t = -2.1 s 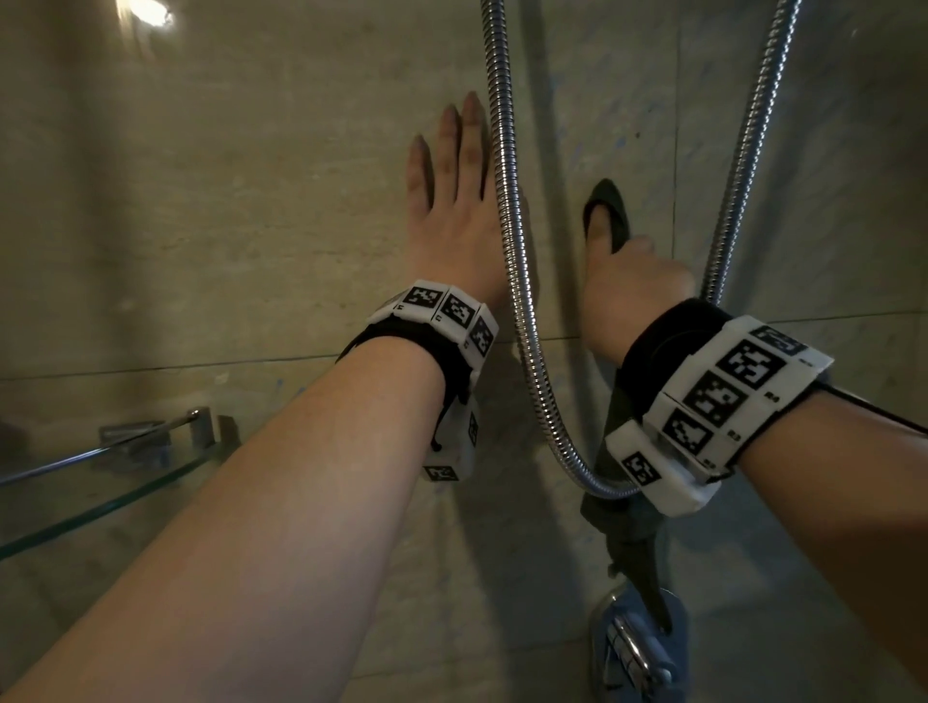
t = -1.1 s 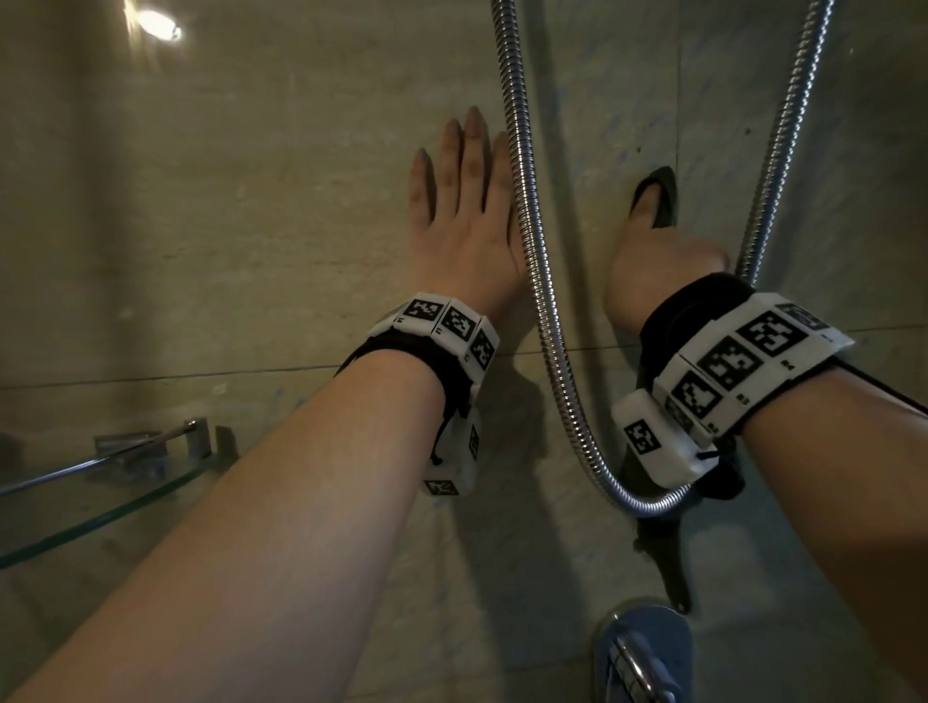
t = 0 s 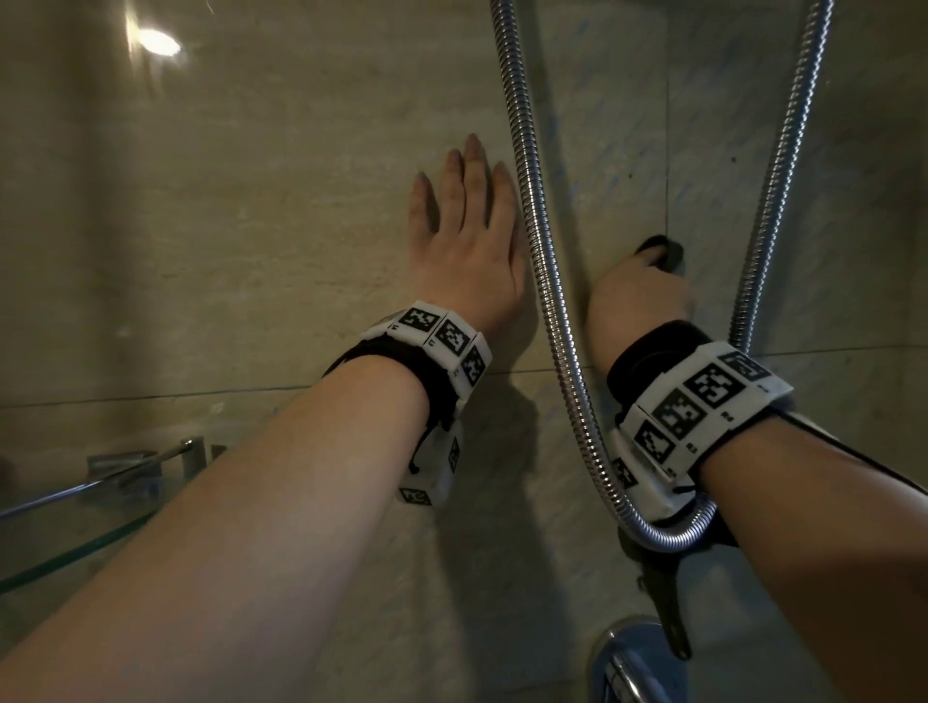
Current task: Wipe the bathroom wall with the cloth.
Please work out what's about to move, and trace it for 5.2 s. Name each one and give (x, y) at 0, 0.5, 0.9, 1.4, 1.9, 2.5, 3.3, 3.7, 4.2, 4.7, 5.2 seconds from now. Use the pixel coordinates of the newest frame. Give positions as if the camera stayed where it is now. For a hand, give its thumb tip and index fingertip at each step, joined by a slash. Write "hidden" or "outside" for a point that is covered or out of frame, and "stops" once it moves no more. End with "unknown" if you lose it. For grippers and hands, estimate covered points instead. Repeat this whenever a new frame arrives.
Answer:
dark green cloth: (652, 558) (618, 572) (610, 562) (599, 549) (620, 508) (611, 527) (637, 518) (621, 466) (629, 505) (643, 437) (645, 492)
left hand: (520, 227)/(495, 161) (489, 186)/(473, 120) (499, 183)/(458, 106) (497, 174)/(464, 102) stops
right hand: (619, 300)/(665, 239) (597, 320)/(611, 303) unknown

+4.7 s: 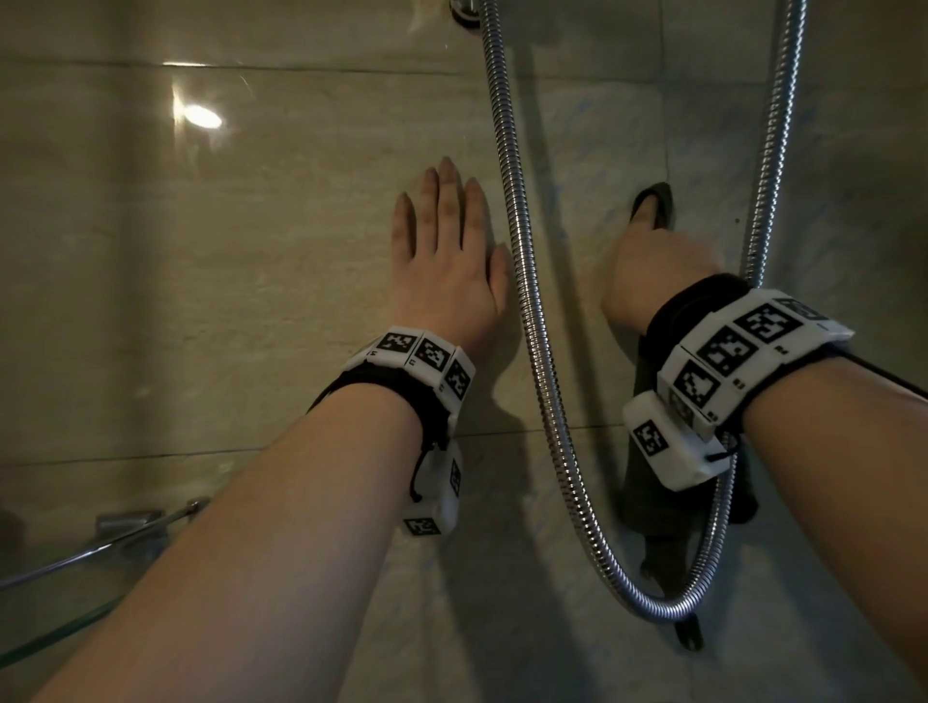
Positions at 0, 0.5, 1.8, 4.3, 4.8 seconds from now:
dark green cloth: (660, 500) (664, 562) (655, 595) (633, 475) (607, 498)
left hand: (505, 242)/(472, 171) (503, 240)/(470, 176) (490, 243)/(468, 171) (492, 225)/(472, 158) (495, 229)/(471, 154)
right hand: (622, 287)/(654, 187) (611, 327)/(628, 300) (543, 324)/(554, 308) (557, 240)/(559, 188) (521, 255)/(528, 255)

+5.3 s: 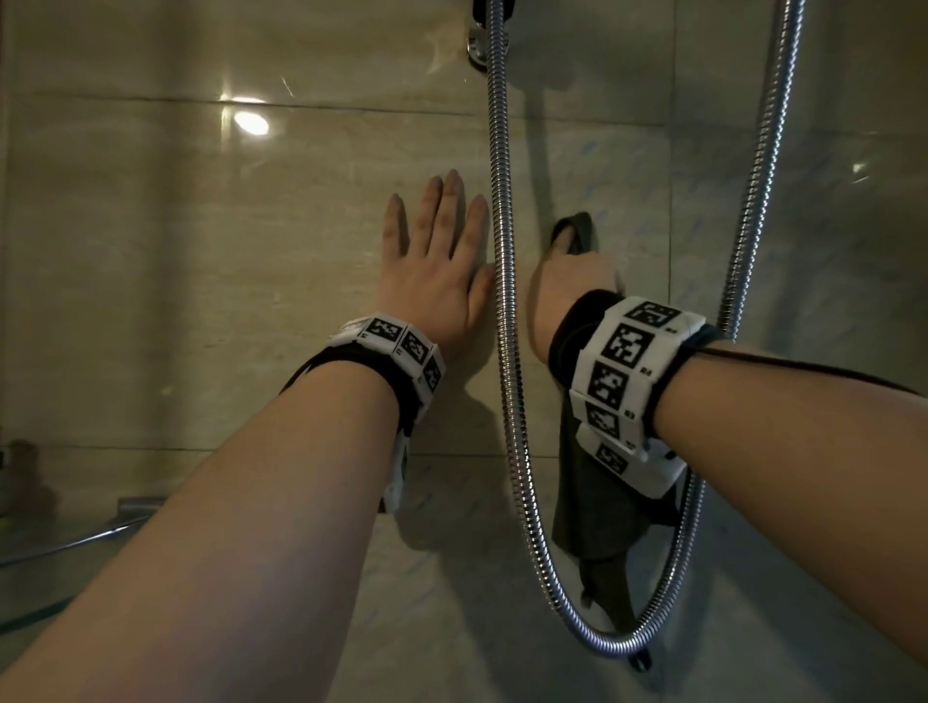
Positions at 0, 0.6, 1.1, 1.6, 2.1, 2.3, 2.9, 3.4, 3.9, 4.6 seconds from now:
dark green cloth: (592, 500) (595, 477) (588, 512) (604, 468) (577, 480) (602, 464) (617, 536) (600, 461) (597, 473) (599, 416)
left hand: (492, 260)/(476, 194) (490, 262)/(476, 190) (492, 262)/(475, 192) (491, 262)/(475, 192) (490, 262)/(476, 191) (491, 260)/(474, 190) (505, 234)/(479, 178) (515, 227)/(491, 157) (519, 226)/(492, 157) (519, 224)/(498, 153)
right hand: (557, 285)/(562, 220) (562, 283)/(573, 202) (555, 300)/(560, 241) (596, 276)/(618, 203) (573, 287)/(587, 226) (608, 273)/(632, 201) (595, 335)/(608, 315) (555, 266)/(544, 208) (583, 268)/(585, 222) (571, 228)/(556, 139)

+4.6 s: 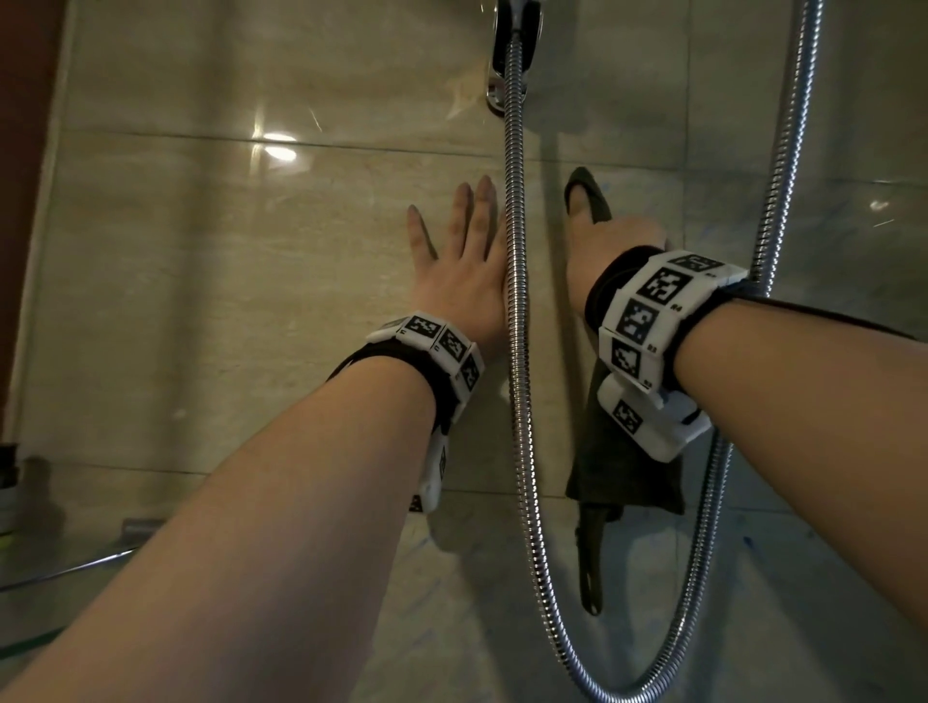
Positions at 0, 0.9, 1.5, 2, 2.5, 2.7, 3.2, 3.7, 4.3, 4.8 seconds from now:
dark green cloth: (609, 457) (590, 479) (583, 488) (577, 495) (581, 514) (589, 475) (569, 516) (572, 610) (620, 490) outside
left hand: (531, 263)/(513, 193) (527, 267)/(513, 194) (525, 263)/(512, 194) (521, 261)/(510, 194) (523, 263)/(510, 198) (523, 262)/(510, 196) (524, 264)/(509, 202) (486, 335)/(501, 276) (485, 370)/(505, 342) (671, 454)/(659, 433)
right hand: (583, 267)/(570, 181) (561, 281)/(576, 206) unknown

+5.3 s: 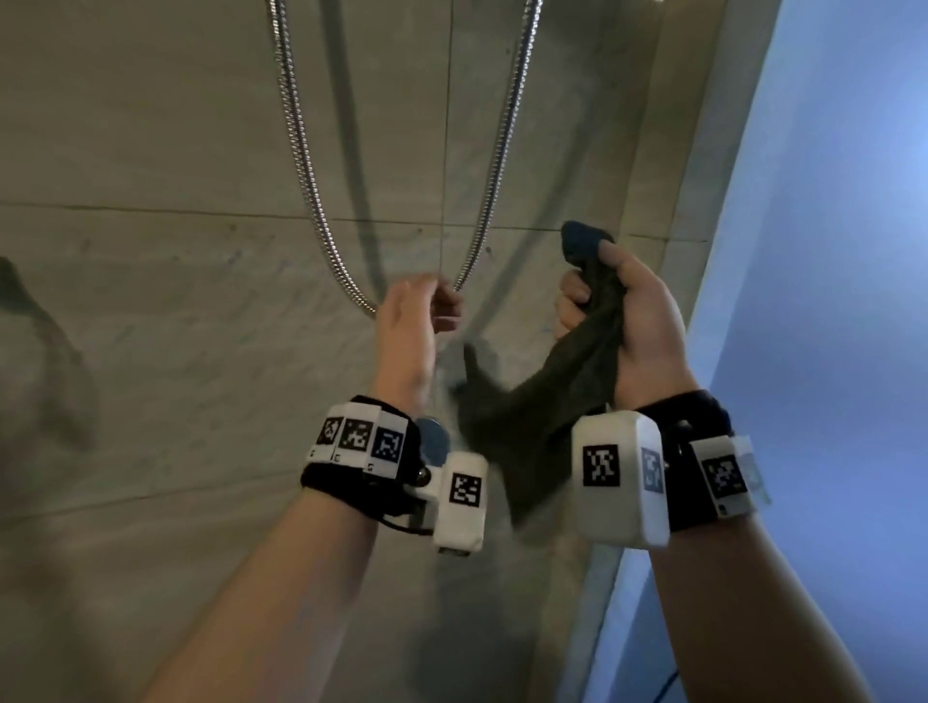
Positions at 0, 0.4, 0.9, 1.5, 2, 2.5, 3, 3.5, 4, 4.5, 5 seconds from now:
dark green cloth: (558, 384) (635, 381) (597, 388) (560, 337) (567, 331) (539, 323) (534, 325) (518, 363) (444, 343) (449, 346) (453, 326)
left hand: (432, 280)/(451, 287) (543, 264)/(596, 286) (570, 287)/(577, 293) (533, 272)/(549, 278) (568, 253)/(580, 256) (511, 224)/(524, 230) (517, 242)/(524, 240) (502, 262)/(484, 247) (468, 265)/(448, 213) (477, 269)/(455, 219) (479, 258)/(462, 207)
right hand: (594, 246)/(567, 260) (631, 261)/(590, 291) (620, 296)/(589, 304) (576, 267)/(559, 261) (570, 251)/(561, 233) (657, 199)/(682, 146) (648, 230)/(694, 169) (644, 258)/(687, 212) stops

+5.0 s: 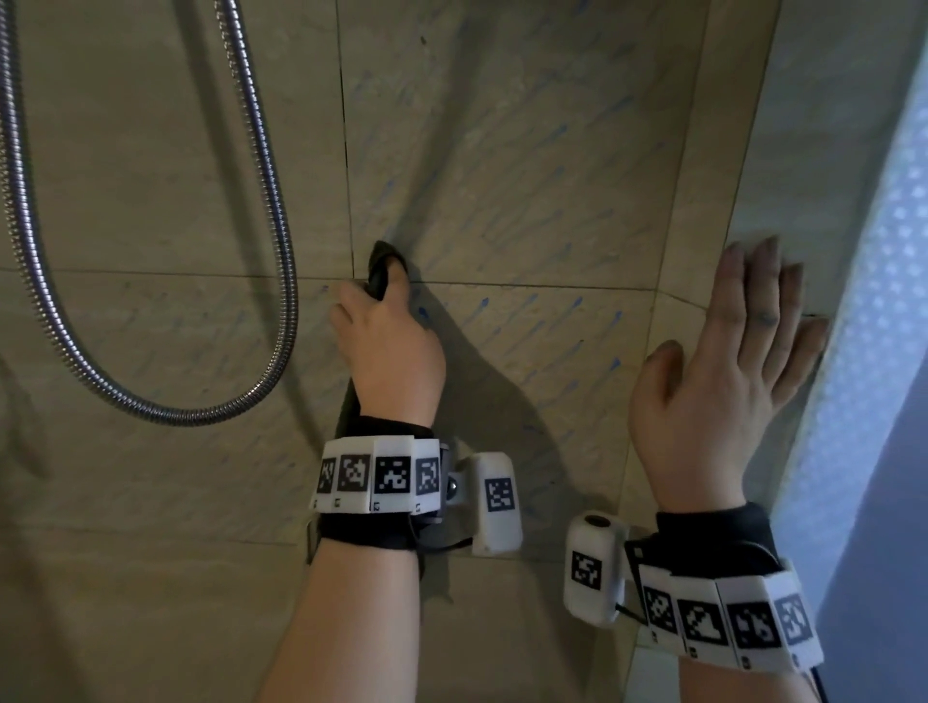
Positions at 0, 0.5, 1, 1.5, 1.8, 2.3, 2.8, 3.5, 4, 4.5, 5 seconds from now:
dark green cloth: (349, 413) (330, 386) (331, 385) (331, 392) (359, 412) (347, 416) (359, 418) (395, 436) (491, 281) (495, 281) (488, 264)
left hand: (404, 322)/(389, 255) (378, 300)/(359, 224) (379, 301)/(355, 231) (375, 302)/(351, 235) (414, 321)/(413, 254) (407, 315)/(387, 248) (399, 326)/(372, 263) (461, 345)/(469, 274) (471, 318)/(508, 259) (474, 333)/(507, 287) (469, 320)/(496, 253)
right hand: (678, 346)/(752, 257) (673, 222)/(794, 132) (680, 239)/(788, 143) (678, 252)/(782, 148) (700, 250)/(785, 148) (706, 251)/(784, 163) (706, 254)/(784, 168) stops

